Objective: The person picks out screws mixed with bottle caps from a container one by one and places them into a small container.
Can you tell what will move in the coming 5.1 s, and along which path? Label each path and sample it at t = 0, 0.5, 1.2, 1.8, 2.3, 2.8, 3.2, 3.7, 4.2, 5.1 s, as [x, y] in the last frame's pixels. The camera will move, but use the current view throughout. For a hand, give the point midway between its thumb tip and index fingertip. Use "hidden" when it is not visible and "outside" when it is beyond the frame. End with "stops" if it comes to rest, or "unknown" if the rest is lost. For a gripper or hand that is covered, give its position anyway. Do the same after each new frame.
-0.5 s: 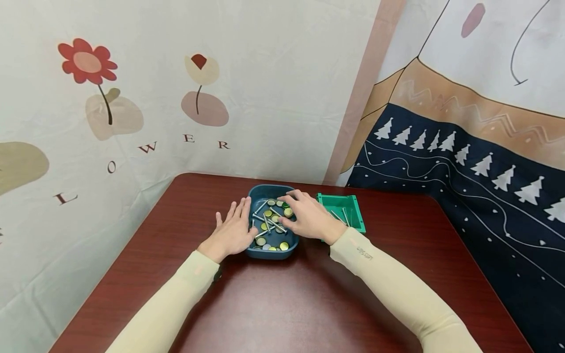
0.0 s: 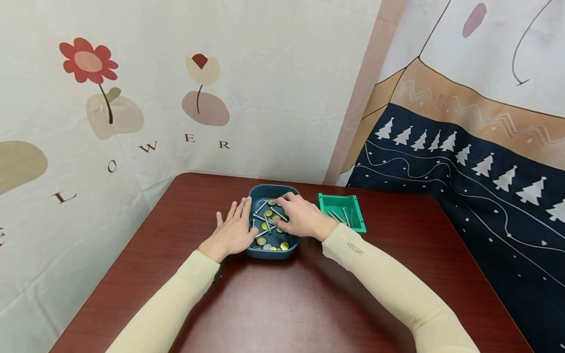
silver screw: [273, 224] hidden hidden hidden [280, 227] [285, 223] [288, 221] [295, 218] [305, 214] [321, 211]
right hand: [265, 212] [261, 215] [263, 227] [265, 230] [264, 224] [267, 218] [270, 216] [278, 214] [289, 210] [306, 205]

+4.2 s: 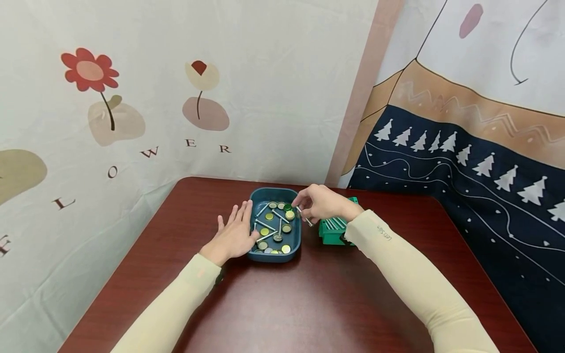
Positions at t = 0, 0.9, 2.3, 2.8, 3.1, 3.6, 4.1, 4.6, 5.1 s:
silver screw: [305, 217] [321, 213] [344, 215] [344, 218] [345, 218] [342, 221] hidden hidden hidden
right hand: [289, 213] [306, 208] [329, 208] [328, 207] [327, 207] [324, 203] [320, 204] [314, 206] [303, 208]

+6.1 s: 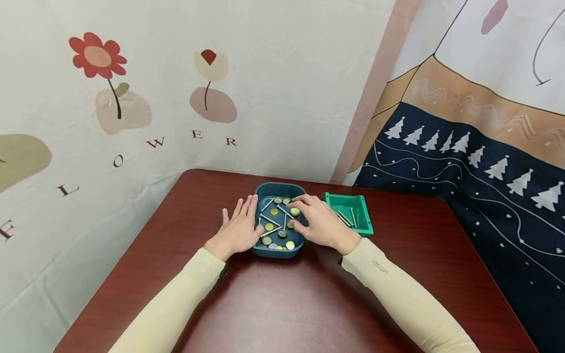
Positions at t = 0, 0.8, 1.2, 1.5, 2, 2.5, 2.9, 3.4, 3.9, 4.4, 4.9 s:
silver screw: [270, 220] [270, 220] [270, 220] [270, 220] hidden hidden hidden hidden hidden hidden [283, 212]
right hand: [281, 216] [264, 228] [260, 226] [254, 223] [250, 217] [251, 222] [253, 225] [258, 228] [264, 220] [272, 220] [274, 218]

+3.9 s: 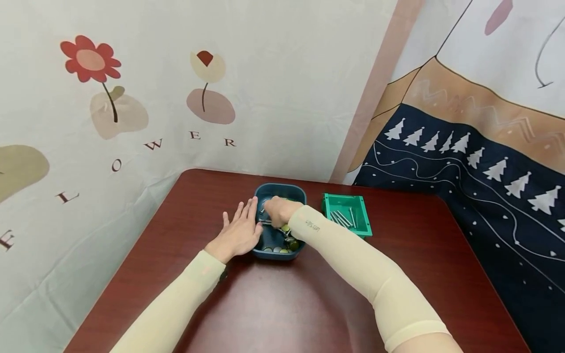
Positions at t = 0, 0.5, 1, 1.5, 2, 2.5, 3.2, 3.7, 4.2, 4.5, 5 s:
silver screw: hidden hidden [283, 214] [284, 211] [294, 208] [304, 205] [321, 203] [335, 204] [344, 214] [345, 218] hidden
right hand: [264, 221] [271, 220] [274, 220] [280, 214] [290, 215] [302, 214] [318, 211] [333, 211] [337, 210] [335, 205] [321, 203]

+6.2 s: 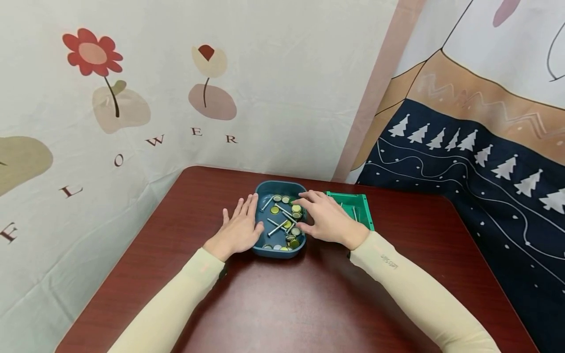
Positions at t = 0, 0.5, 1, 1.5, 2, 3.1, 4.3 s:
silver screw: [277, 227] [277, 227] hidden hidden hidden [279, 216] [288, 209]
right hand: [286, 214] [274, 226] [261, 231] [259, 224] [263, 224] [263, 214] [276, 212]

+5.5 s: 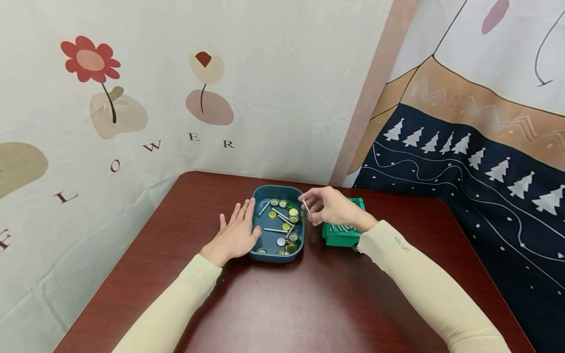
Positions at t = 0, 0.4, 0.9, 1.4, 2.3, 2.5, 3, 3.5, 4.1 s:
silver screw: [307, 208] [316, 207] [332, 206] [342, 207] [343, 216] [343, 220] hidden hidden hidden
right hand: [296, 211] [306, 209] [320, 205] [331, 206] [331, 203] [326, 202] [314, 201] [305, 203] [287, 209]

